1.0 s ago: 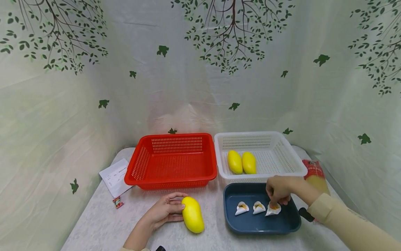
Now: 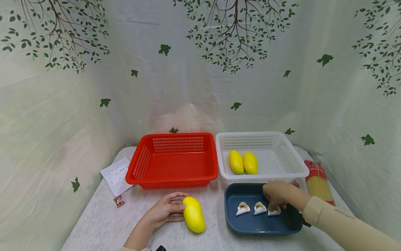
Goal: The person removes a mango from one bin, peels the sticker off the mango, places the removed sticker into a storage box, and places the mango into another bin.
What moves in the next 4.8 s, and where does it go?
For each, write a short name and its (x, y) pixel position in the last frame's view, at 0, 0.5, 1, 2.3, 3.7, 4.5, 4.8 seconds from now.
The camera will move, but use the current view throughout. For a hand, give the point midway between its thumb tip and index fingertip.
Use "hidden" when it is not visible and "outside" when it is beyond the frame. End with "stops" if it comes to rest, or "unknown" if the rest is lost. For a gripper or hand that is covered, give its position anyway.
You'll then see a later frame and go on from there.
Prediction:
yellow mango: (194, 214) (194, 214) (194, 214) (193, 211) (190, 199) (207, 162) (214, 159)
left hand: (182, 200) (187, 198) (187, 197) (188, 197) (186, 186) (204, 152) (210, 149)
right hand: (265, 207) (268, 204) (265, 200) (273, 168) (291, 156) stops

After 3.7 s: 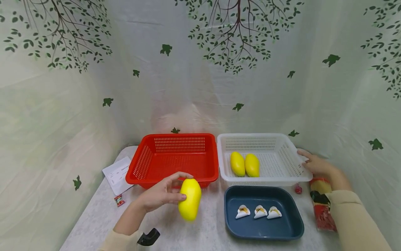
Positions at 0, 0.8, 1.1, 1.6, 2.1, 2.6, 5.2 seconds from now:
yellow mango: (190, 199) (208, 163) (215, 160) (228, 150) (243, 143) (252, 142) hidden
left hand: (185, 187) (204, 153) (210, 150) (223, 141) (239, 134) (247, 134) unknown

